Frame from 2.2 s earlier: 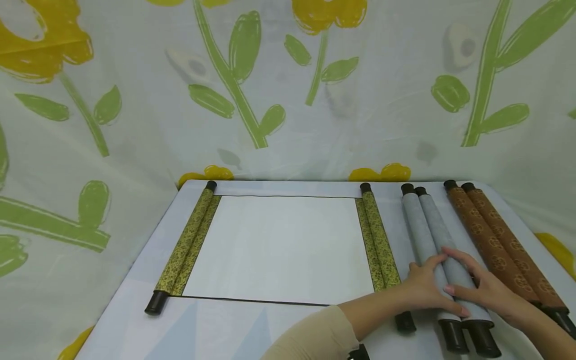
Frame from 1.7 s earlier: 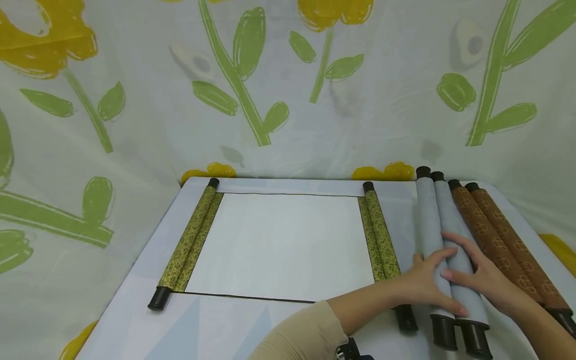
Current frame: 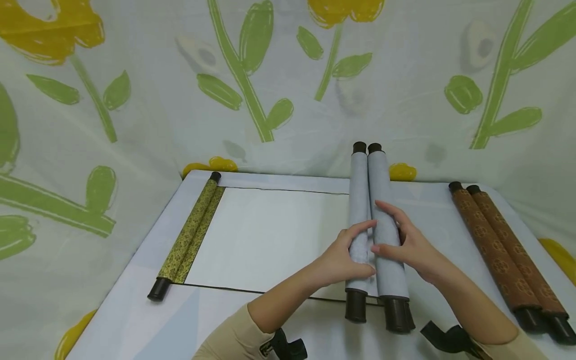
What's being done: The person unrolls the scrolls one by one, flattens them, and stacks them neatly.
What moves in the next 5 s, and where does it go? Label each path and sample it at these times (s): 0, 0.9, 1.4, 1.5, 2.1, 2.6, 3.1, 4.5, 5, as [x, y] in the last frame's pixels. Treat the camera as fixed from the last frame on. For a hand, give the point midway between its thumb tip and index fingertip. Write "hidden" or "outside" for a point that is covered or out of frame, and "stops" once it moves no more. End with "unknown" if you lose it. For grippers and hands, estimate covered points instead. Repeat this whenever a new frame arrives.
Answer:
light grey scroll with black ends: [373, 230] [353, 229] [349, 230] [348, 231] [346, 233] [343, 233] [339, 232] [340, 237] [341, 237]
left hand: [375, 247] [350, 239] [344, 234] [341, 234] [341, 236] [333, 231] [320, 228] [320, 233] [315, 233]
right hand: [375, 224] [353, 225] [354, 223] [354, 222] [352, 224] [351, 223] [355, 223] [358, 224] [364, 223]

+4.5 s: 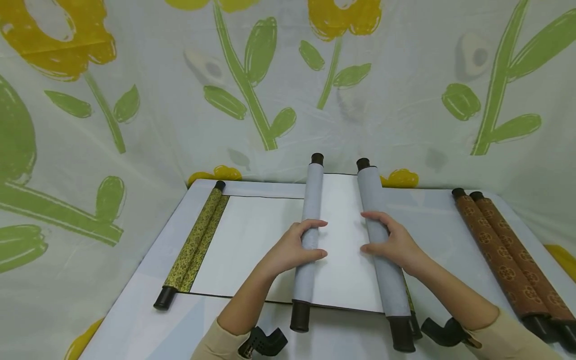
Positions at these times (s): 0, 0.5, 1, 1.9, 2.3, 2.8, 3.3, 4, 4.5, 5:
light grey scroll with black ends: [345, 243] [345, 244] [345, 240] [348, 239] [344, 240] [341, 240] [336, 243] stops
left hand: [324, 239] [320, 239] [315, 233] [313, 234] [305, 232] [302, 235] [288, 235] [288, 237] [279, 232] [279, 235]
right hand: [362, 230] [368, 229] [374, 224] [383, 223] [382, 223] [379, 226] [384, 224] [379, 225] [384, 224] [378, 228]

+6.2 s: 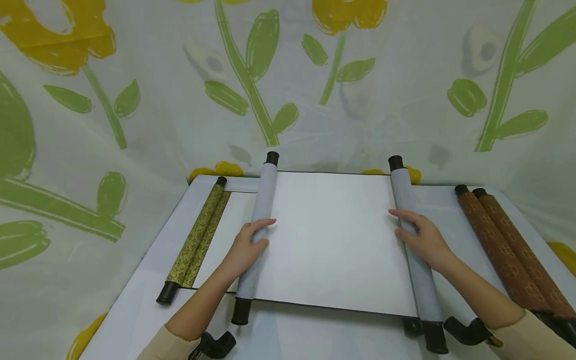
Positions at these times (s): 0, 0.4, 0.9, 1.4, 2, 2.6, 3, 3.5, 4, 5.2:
light grey scroll with black ends: [335, 242] [333, 244] [332, 243] [330, 245] [330, 246] [329, 243] [330, 245] [328, 246] [326, 245] [324, 244]
left hand: [269, 231] [264, 231] [265, 233] [257, 231] [255, 231] [248, 229] [244, 228] [244, 230] [237, 228] [231, 226]
right hand: [393, 221] [395, 223] [390, 225] [395, 223] [397, 224] [399, 221] [407, 223] [402, 226] [407, 227] [408, 225]

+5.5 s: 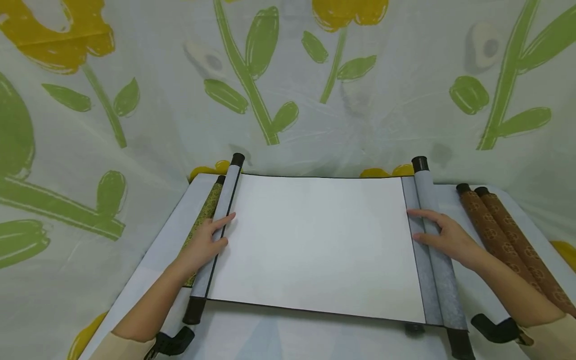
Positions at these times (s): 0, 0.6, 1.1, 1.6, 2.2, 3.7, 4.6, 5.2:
light grey scroll with black ends: [323, 246] [323, 248] [323, 245] [322, 244] [321, 244] [309, 248] stops
left hand: [226, 226] [229, 229] [221, 222] [222, 224] [215, 223] [212, 230] stops
right hand: [411, 224] [411, 227] [414, 227] [414, 226] [415, 226] [393, 228] [388, 222] [393, 227]

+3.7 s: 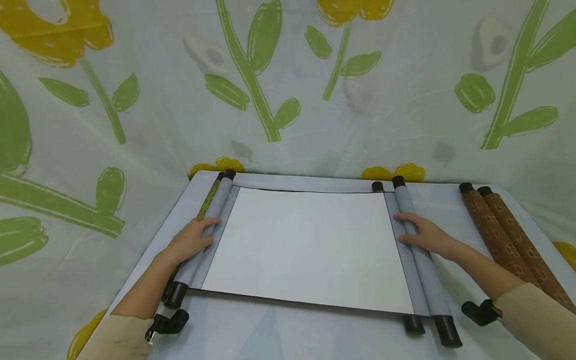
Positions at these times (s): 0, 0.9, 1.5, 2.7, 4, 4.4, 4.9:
left hand: [212, 228] [212, 225] [216, 228] [239, 220] [287, 217] [301, 220] [314, 228]
right hand: [395, 228] [390, 221] [395, 226] [405, 228] [473, 237] [499, 245] [519, 255]

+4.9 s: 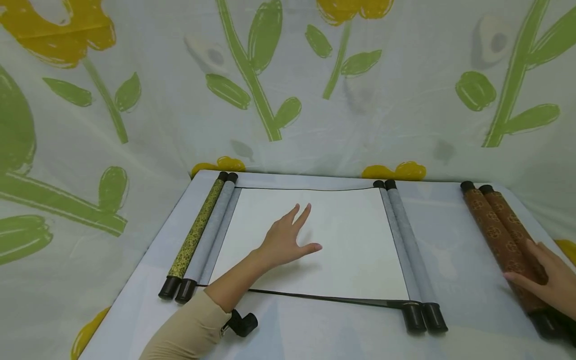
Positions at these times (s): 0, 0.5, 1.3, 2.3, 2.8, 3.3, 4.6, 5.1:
brown patterned scroll with black ends: [520, 253] [520, 253] [520, 253] [520, 253] [520, 253] [519, 255] [511, 258] [504, 257]
left hand: [315, 226] [334, 229] [378, 235] [431, 242] [459, 260] [480, 273] [506, 294] [502, 293]
right hand: [521, 253] [528, 259] [527, 259] [528, 260] [526, 260] [524, 258] [512, 262] [509, 256]

